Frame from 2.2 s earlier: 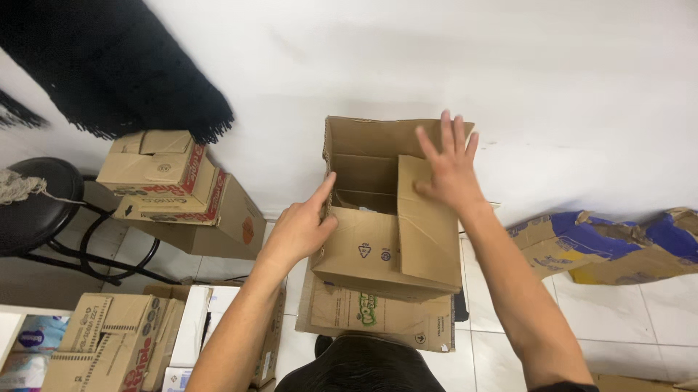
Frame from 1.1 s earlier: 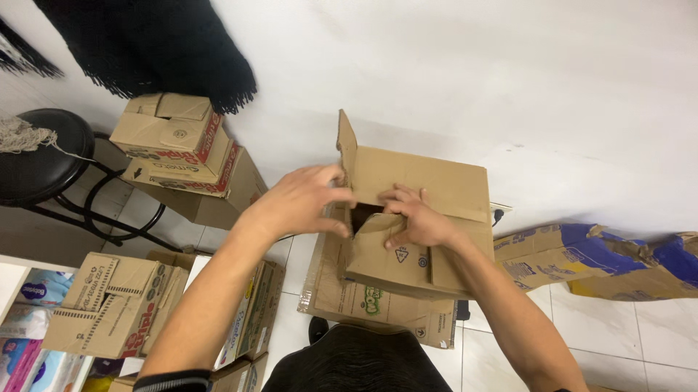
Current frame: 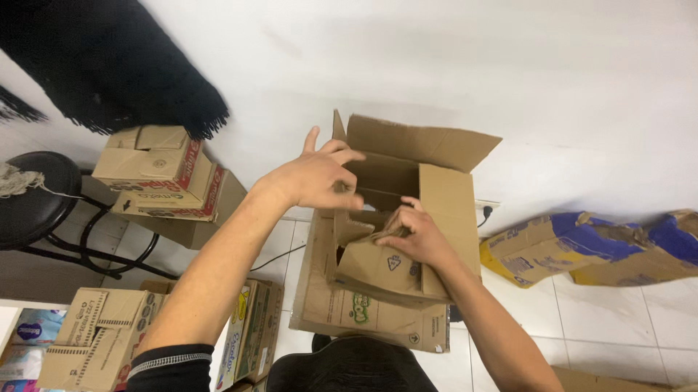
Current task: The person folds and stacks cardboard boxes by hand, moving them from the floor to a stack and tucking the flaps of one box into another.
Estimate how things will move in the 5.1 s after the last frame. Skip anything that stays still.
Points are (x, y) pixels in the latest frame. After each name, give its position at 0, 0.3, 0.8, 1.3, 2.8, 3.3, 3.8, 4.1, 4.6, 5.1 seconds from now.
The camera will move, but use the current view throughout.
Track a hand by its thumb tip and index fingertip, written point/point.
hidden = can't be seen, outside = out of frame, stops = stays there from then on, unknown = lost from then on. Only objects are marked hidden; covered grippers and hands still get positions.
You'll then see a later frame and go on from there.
brown Unilever cardboard box: (406, 218) (401, 222) (400, 228) (405, 229) (406, 233) (403, 232) (409, 236) (402, 236) (393, 234) (407, 229)
left hand: (368, 210)/(345, 200) (401, 172)/(404, 120) (391, 181)/(361, 185) (376, 223)/(363, 209) (426, 195)/(406, 194) (435, 197)/(439, 204) (426, 246)/(420, 197) (394, 237)/(374, 194) (360, 211)/(329, 182) (301, 203)/(324, 200)
right hand: (377, 243)/(391, 234) (368, 249)/(380, 237) (369, 233)/(382, 216) (373, 237)/(382, 222) (378, 235)/(409, 225) (373, 240)/(411, 228) (407, 235)/(427, 217) (435, 222)/(466, 202) (436, 225)/(460, 208) (534, 220)/(492, 198)

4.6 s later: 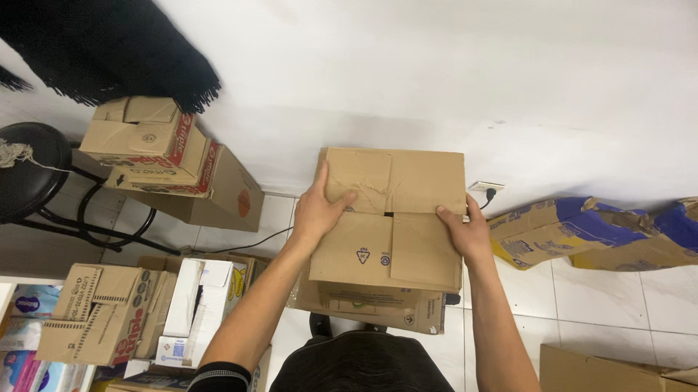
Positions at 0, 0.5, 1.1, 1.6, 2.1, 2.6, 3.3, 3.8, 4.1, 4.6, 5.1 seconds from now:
brown Unilever cardboard box: (389, 218) (403, 214) (381, 205) (378, 224) (372, 222) (375, 220) (367, 227) (367, 230) (363, 227) (372, 230) (383, 232)
left hand: (356, 193)/(324, 162) (291, 185)/(317, 181) (307, 233)/(312, 210) (316, 317)/(336, 269) (322, 238)/(335, 199) (336, 223)/(317, 176) (297, 234)/(289, 206) (291, 235)/(284, 205) (311, 279)/(319, 245) (330, 232)/(318, 226) (340, 225)/(338, 220)
right hand: (435, 209)/(461, 192) (540, 209)/(496, 183) (445, 241)/(435, 226) (426, 247)/(442, 208) (447, 245)/(447, 219) (398, 241)/(401, 220) (387, 184)/(390, 159) (347, 247)/(346, 219) (337, 259)/(335, 221) (348, 262)/(355, 247) (354, 259)/(364, 250)

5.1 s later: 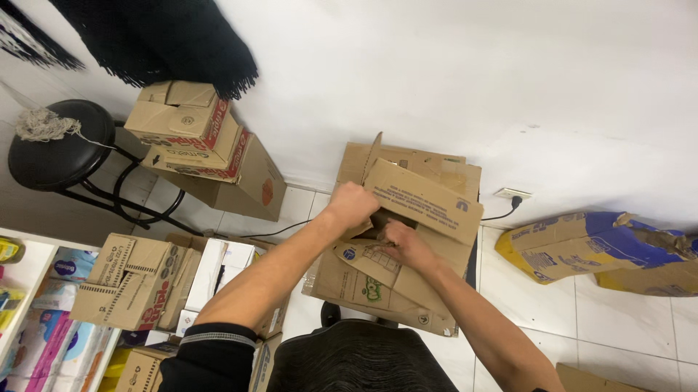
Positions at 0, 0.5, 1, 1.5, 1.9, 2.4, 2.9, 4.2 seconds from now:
brown Unilever cardboard box: (406, 226) (409, 230) (410, 230) (421, 236) (423, 236) (419, 238) (415, 239) (421, 242)
left hand: (364, 216)/(362, 211) (370, 209)/(368, 208) (368, 206)/(366, 209) (396, 214)/(394, 221) (407, 221)/(430, 215) (413, 238)/(424, 206) (406, 223)/(416, 216) (375, 224)/(361, 221)
right hand: (375, 251)/(385, 243) (380, 251)/(391, 247) (370, 247)/(361, 237) (389, 251)/(369, 242) (393, 250)/(374, 243) (387, 265)/(373, 257) (379, 249)/(378, 233) (464, 228)/(481, 227)

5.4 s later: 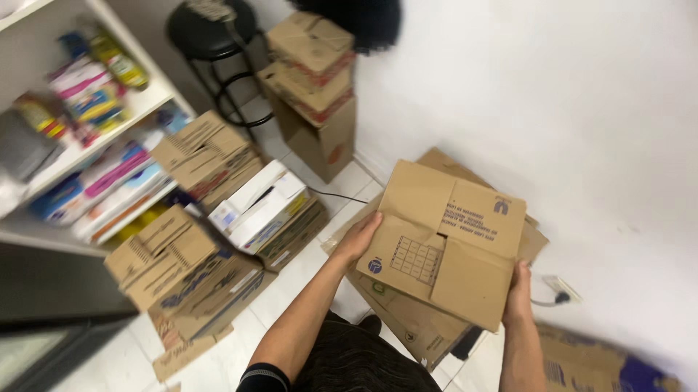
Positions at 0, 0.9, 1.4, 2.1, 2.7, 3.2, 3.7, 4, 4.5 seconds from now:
brown Unilever cardboard box: (442, 242) (238, 216) (158, 227) (161, 234) (161, 242) (161, 232) stops
small cardboard box with green logo: (420, 321) (420, 321) (420, 321) (420, 321) (420, 321) (420, 321) (420, 321) (420, 321) (441, 249)
left hand: (380, 211)/(388, 212) (89, 309)/(111, 292) outside/(15, 311) (39, 292)/(57, 294) (34, 296)/(50, 297) (20, 309)/(33, 307) (78, 319)/(92, 294) (289, 290)/(295, 285) (368, 250)/(357, 233)
right hand: (525, 259)/(493, 252) (284, 177)/(278, 175) (195, 186)/(198, 171) (183, 207)/(183, 190) (170, 205)/(173, 188) (201, 192)/(207, 178) (316, 238)/(314, 240) (419, 300)/(416, 298) (460, 304)/(468, 301)

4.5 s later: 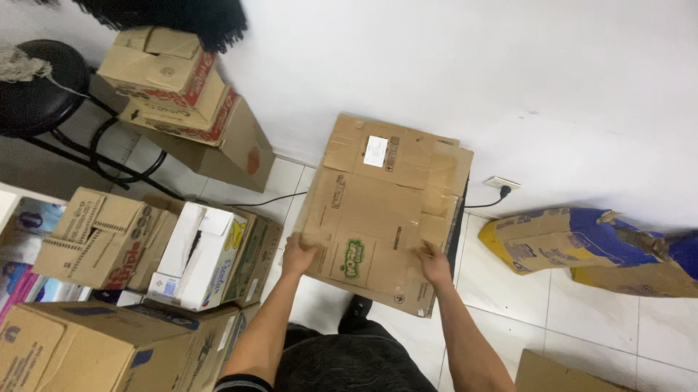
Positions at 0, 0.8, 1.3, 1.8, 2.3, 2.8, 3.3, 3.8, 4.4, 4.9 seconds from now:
small cardboard box with green logo: (380, 212) (380, 201) (407, 185) (415, 204) (412, 193) (407, 190) (398, 191) (391, 193) (389, 188) (390, 193)
left hand: (317, 245)/(300, 234) (316, 231)/(309, 227) (374, 226)/(365, 189) (380, 225)/(371, 205) (406, 214)/(395, 187) (389, 196)/(374, 160) (383, 188)/(387, 146) (322, 173)/(322, 138) (317, 195)/(334, 176) (350, 179)/(347, 175)
right hand: (419, 250)/(425, 242) (450, 209)/(449, 207) (455, 210)/(447, 201) (505, 201)/(498, 198) (492, 199)/(501, 173) (495, 193)/(504, 167) (438, 199)/(432, 184) (426, 190)/(427, 156) (361, 225)/(368, 176) (359, 243)/(364, 227)

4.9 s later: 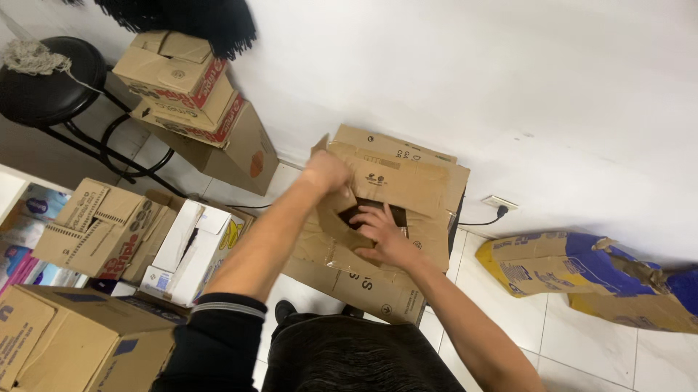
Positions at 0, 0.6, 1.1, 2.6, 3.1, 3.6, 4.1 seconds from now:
small cardboard box with green logo: (387, 207) (394, 214) (398, 216) (381, 216) (374, 207) (369, 211) (373, 218)
left hand: (348, 190)/(346, 186) (367, 221)/(370, 188) (340, 177)/(335, 179) (346, 228)/(357, 181) (307, 212)/(305, 180) (297, 232)/(314, 211) (333, 212)/(323, 202)
right hand: (351, 253)/(358, 237) (358, 235)/(376, 211) (489, 221)/(473, 223) (410, 236)/(414, 228) (388, 220)/(387, 196) (354, 247)/(356, 215) (357, 259)/(359, 238)

